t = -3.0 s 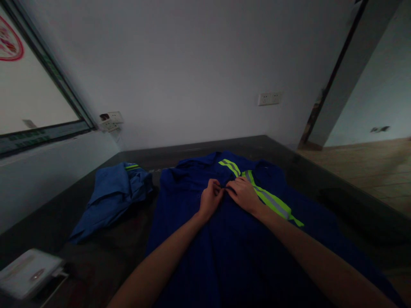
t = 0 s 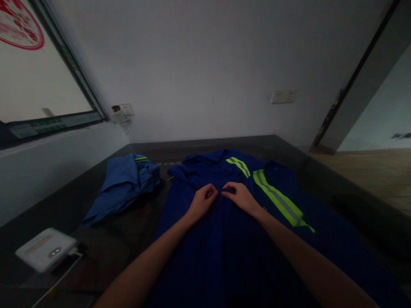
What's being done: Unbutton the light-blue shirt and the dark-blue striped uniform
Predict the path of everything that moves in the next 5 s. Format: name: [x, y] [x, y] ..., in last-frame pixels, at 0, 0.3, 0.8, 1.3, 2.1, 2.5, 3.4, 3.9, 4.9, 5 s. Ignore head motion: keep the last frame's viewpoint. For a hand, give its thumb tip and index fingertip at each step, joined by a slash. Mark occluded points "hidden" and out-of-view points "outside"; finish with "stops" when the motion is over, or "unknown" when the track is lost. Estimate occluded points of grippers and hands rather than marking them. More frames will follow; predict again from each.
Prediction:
left hand: [217, 192]/[216, 196] [216, 193]/[216, 196] [217, 193]/[216, 196] [216, 192]/[217, 194] [213, 191]/[214, 194] [216, 191]/[217, 193] [216, 191]/[217, 183] [217, 192]/[219, 188] [216, 192]/[217, 182] [212, 187]/[214, 181]
right hand: [222, 193]/[221, 191] [223, 191]/[222, 190] [222, 192]/[219, 192] [222, 192]/[220, 192] [221, 194]/[217, 195] [222, 192]/[218, 192] [223, 191]/[220, 191] [222, 190]/[220, 191] [226, 185]/[225, 187] [227, 184]/[226, 186]

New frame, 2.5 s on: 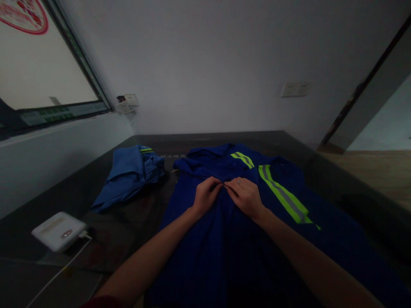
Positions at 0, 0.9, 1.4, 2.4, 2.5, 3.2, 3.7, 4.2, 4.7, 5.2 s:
left hand: [221, 185]/[222, 187] [221, 184]/[222, 176] [222, 185]/[224, 182] [221, 186]/[222, 176] [217, 181]/[219, 174] [215, 193]/[215, 189] [220, 186]/[222, 182] [220, 188]/[223, 188] [223, 187]/[223, 187] [224, 188]/[222, 191]
right hand: [227, 186]/[223, 186] [228, 185]/[225, 185] [227, 184]/[225, 185] [231, 180]/[230, 181] [232, 178]/[231, 180] [245, 173]/[250, 181] [228, 188]/[226, 185] [229, 187]/[228, 185] [228, 187]/[227, 187] [228, 187]/[226, 188]

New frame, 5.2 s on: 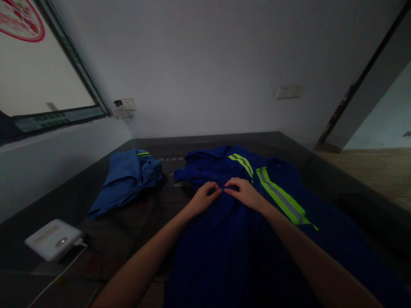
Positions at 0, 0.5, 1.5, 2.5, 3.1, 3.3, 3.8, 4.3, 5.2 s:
left hand: [221, 190]/[219, 194] [220, 189]/[219, 193] [217, 188]/[217, 192] [220, 189]/[221, 185] [216, 189]/[219, 188] [217, 191]/[219, 186] [211, 184]/[214, 182] [213, 186]/[213, 184] [216, 185]/[216, 185]
right hand: [225, 189]/[223, 190] [226, 187]/[226, 190] [221, 189]/[222, 192] [225, 185]/[222, 185] [222, 187]/[221, 189] [221, 188]/[221, 190] [239, 169]/[243, 176] [242, 170]/[246, 177] [221, 188]/[222, 187]

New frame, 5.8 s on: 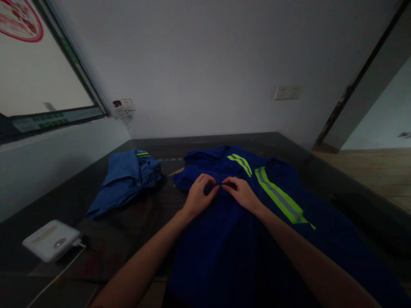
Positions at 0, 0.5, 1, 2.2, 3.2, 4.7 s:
left hand: [216, 186]/[215, 185] [217, 187]/[216, 189] [216, 188]/[215, 191] [221, 189]/[219, 186] [211, 182]/[209, 182] [175, 134]/[180, 129]
right hand: [222, 186]/[220, 186] [221, 187]/[219, 188] [222, 186]/[221, 187] [223, 185]/[222, 187] [238, 169]/[237, 171] [309, 240]/[306, 212]

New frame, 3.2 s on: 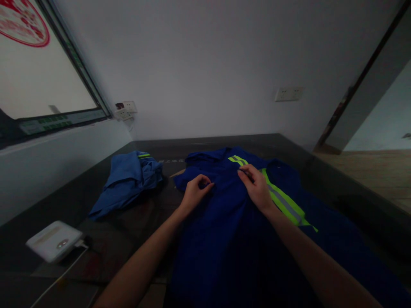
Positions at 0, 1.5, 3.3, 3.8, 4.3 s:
dark-blue uniform with reflective stripes: [240, 216] [241, 218] [227, 200] [176, 184] [139, 171]
left hand: [212, 184]/[210, 184] [177, 137]/[182, 132] [242, 187]/[238, 180] unknown
right hand: [239, 172]/[238, 173] [312, 244]/[308, 215] [244, 172]/[230, 170] [256, 169]/[247, 169] [231, 192]/[229, 194]

